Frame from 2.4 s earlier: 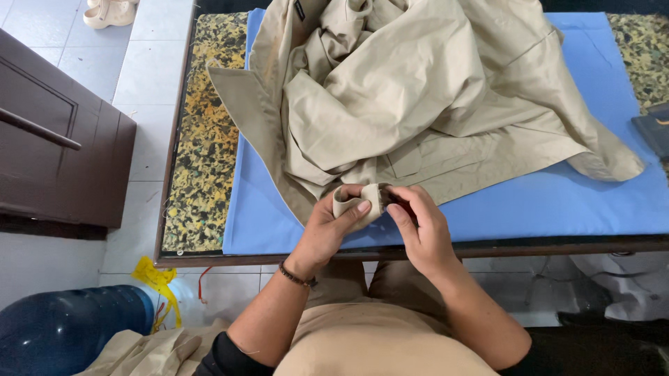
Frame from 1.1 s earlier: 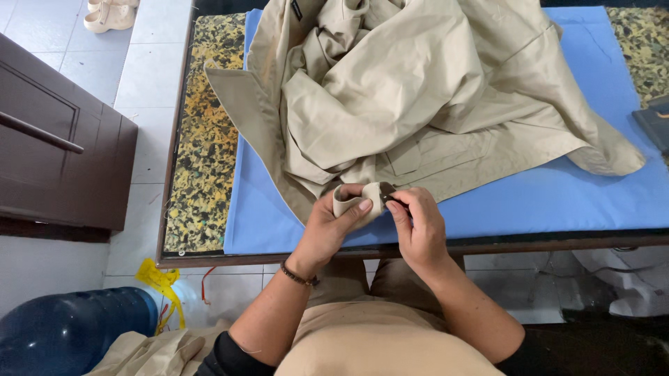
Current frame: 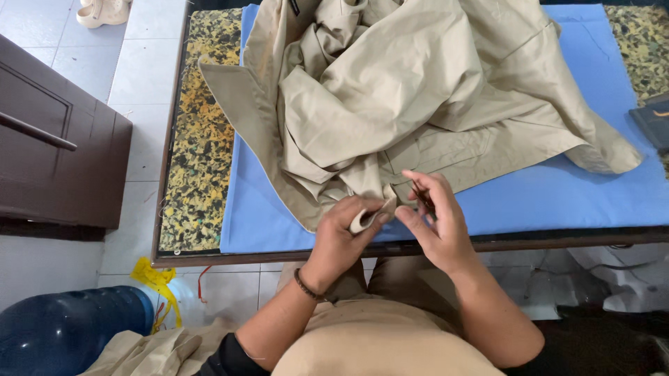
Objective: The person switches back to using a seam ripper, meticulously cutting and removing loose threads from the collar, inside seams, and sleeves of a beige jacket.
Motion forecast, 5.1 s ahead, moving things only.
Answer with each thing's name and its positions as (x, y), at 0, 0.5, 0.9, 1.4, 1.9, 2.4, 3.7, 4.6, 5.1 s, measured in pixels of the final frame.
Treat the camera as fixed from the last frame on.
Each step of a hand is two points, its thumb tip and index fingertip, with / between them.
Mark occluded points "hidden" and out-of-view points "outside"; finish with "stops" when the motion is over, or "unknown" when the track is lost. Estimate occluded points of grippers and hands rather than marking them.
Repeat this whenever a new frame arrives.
beige jacket: (402, 92) (385, 108) (388, 111) (388, 112) (387, 112) (386, 114) (388, 107) (361, 109) (359, 107)
small black and red thread snips: (420, 194) (409, 222) (407, 232) (406, 233) (403, 234) (400, 236) (385, 236) (411, 117) (457, 63)
left hand: (392, 217)/(388, 203) (360, 225)/(376, 220) (364, 226)/(376, 224) (364, 226)/(377, 226) (365, 228)/(379, 229) (366, 229)/(379, 228) (363, 237)/(368, 227) (353, 187)/(353, 171) (344, 187)/(307, 137)
right hand: (398, 205)/(404, 175) (406, 224)/(396, 207) (401, 235)/(402, 226) (398, 233)/(403, 227) (403, 238)/(407, 232) (399, 239)/(402, 233) (362, 241)/(374, 203) (392, 121)/(378, 113) (456, 61)/(451, 39)

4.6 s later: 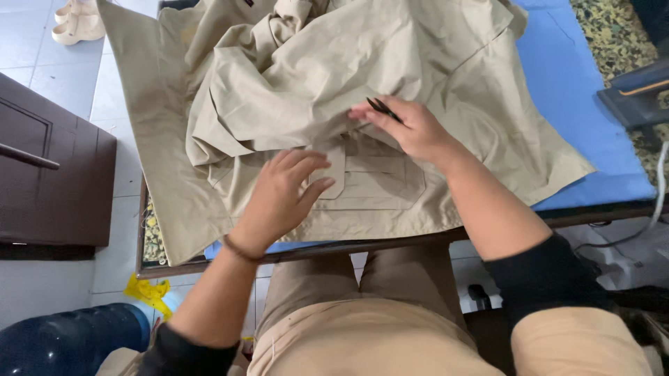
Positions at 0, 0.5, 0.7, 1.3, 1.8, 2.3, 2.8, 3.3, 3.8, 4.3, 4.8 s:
beige jacket: (334, 104) (335, 103) (334, 101) (349, 114) (359, 115) (352, 120) (361, 120) (359, 116) (354, 113) (352, 115) (354, 119)
small black and red thread snips: (385, 110) (426, 54) (480, 82) (423, 74) (418, 45) (383, 96) (402, 77) (414, 70) (383, 87) (377, 92) (385, 97)
left hand: (332, 182)/(331, 166) (325, 183)/(286, 137) (322, 185)/(283, 137) (324, 102)/(325, 83) (357, 95)/(357, 87) (369, 131)/(339, 71) (369, 100)/(366, 88) (356, 87)/(357, 92) (357, 78)/(354, 83) (360, 78)/(355, 84) (358, 101)/(360, 96)
right hand: (366, 114)/(352, 108) (425, 52)/(419, 31) (477, 83)/(473, 62) (413, 79)/(399, 74) (415, 45)/(412, 36) (366, 99)/(370, 98) (380, 80)/(383, 88) (389, 82)/(393, 89) (379, 90)/(373, 80) (368, 96)/(372, 95) (374, 102)/(377, 99)

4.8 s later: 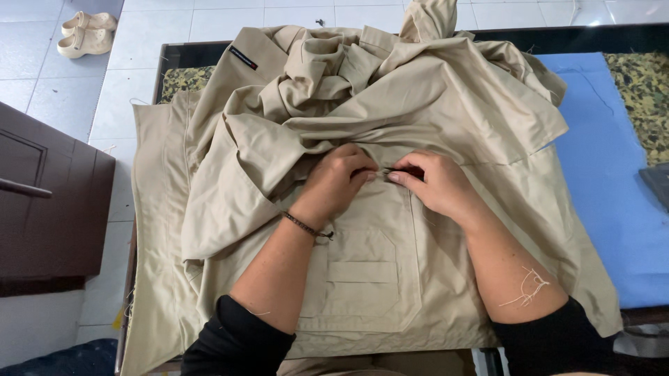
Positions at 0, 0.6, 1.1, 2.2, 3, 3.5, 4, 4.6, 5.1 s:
beige jacket: (368, 193) (366, 195) (369, 195) (367, 190) (378, 189) (369, 188) (367, 190) (367, 190) (378, 173)
small black and red thread snips: (403, 170) (401, 171) (411, 168) (421, 164) (432, 151) (437, 171) (434, 171) (432, 166) (459, 161)
left hand: (373, 175)/(375, 169) (369, 156)/(365, 161) (364, 180)/(364, 176) (350, 144)/(352, 150) (407, 179)/(402, 178) (405, 171)/(400, 170) (402, 165)/(398, 165) (400, 158)/(398, 160) (438, 219)/(432, 218)
right hand: (391, 176)/(394, 170) (387, 174)/(391, 169) (391, 169)/(393, 169) (399, 164)/(398, 165) (430, 132)/(420, 148) (417, 188)/(420, 179) (416, 186)/(419, 178) (412, 175)/(418, 174) (438, 167)/(438, 162)

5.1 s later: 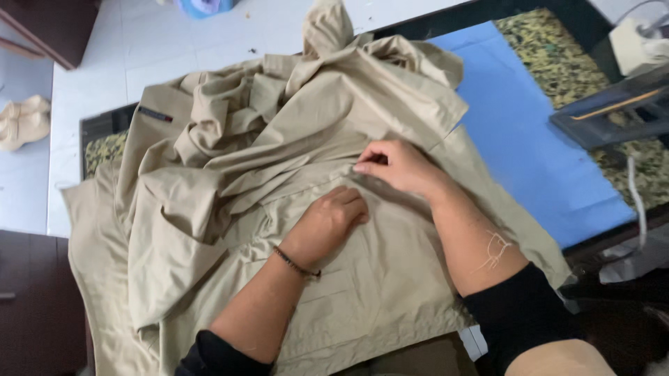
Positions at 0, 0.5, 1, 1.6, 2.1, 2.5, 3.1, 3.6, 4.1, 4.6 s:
beige jacket: (298, 193) (330, 209) (318, 191) (270, 179) (282, 205) (274, 218) (262, 213) (303, 175) stops
small black and red thread snips: (374, 159) (653, 313) (578, 240) (440, 127) (484, 204) (530, 286) (525, 266) (556, 283) (532, 292) (532, 287)
left hand: (370, 218)/(365, 218) (366, 272)/(334, 288) (291, 272)/(282, 228) (183, 251)/(167, 249) (292, 300)/(279, 249) (404, 295)/(420, 271) (510, 263)/(506, 250) (506, 274)/(510, 268) (512, 263)/(506, 261) (509, 259)/(502, 258)
right hand: (357, 170)/(358, 165) outside/(655, 305) (560, 224)/(552, 216) (427, 132)/(436, 137) (464, 282)/(434, 269) (508, 280)/(516, 247) (513, 263)/(513, 261) (530, 273)/(527, 275) (522, 290)/(525, 279) (520, 282)/(525, 278)

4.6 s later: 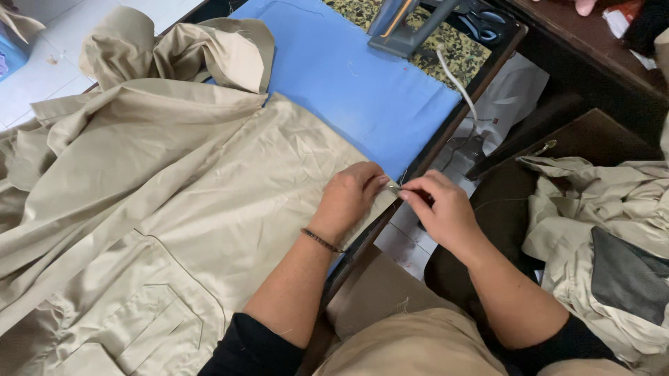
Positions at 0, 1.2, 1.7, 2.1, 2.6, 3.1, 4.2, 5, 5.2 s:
small black and red thread snips: (414, 192) (419, 184) (420, 194) (417, 199) (439, 192) (444, 177) (417, 213) (420, 202) (419, 200)
left hand: (387, 179)/(383, 180) (397, 187)/(391, 188) (399, 187)/(391, 187) (400, 190)/(393, 189) (413, 242)/(409, 234) (378, 202)/(377, 172) (378, 197)/(380, 184) (382, 215)/(382, 184) (380, 234)/(383, 194)
right hand: (403, 193)/(407, 187) (415, 185)/(408, 174) (405, 197)/(407, 194) (402, 204)/(405, 200) (418, 196)/(426, 189) (427, 176)/(425, 187) (404, 214)/(407, 204) (397, 201)/(407, 187) (393, 201)/(402, 198)

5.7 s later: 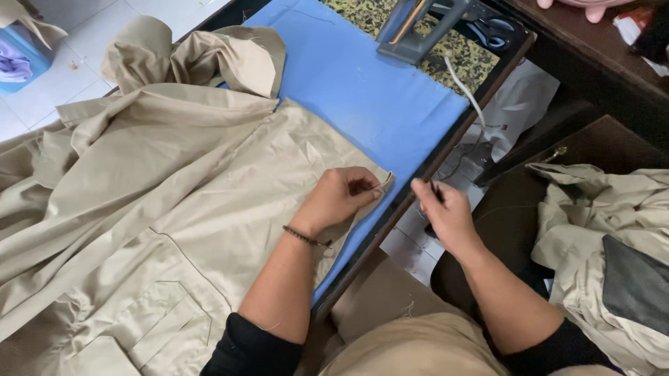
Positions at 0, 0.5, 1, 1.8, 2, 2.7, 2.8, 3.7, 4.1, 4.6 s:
small black and red thread snips: (436, 193) (405, 193) (414, 190) (417, 175) (398, 178) (380, 184) (381, 184) (390, 182) (429, 161) (451, 161)
left hand: (377, 196)/(379, 188) (383, 196)/(384, 188) (366, 188)/(371, 182) (357, 185)/(360, 181) (356, 184)/(360, 180) (358, 183)/(362, 181) (358, 183)/(361, 182) (362, 188)/(365, 184) (357, 188)/(365, 183) (354, 184)/(361, 179)
right hand: (415, 185)/(421, 206) (392, 195)/(399, 180) (390, 178)/(386, 179) (398, 164)/(396, 163) (390, 183)/(390, 158) (375, 181)/(379, 178) (375, 181)/(379, 177) (364, 186)/(372, 165) (398, 154)/(396, 162) (422, 156)/(420, 168)

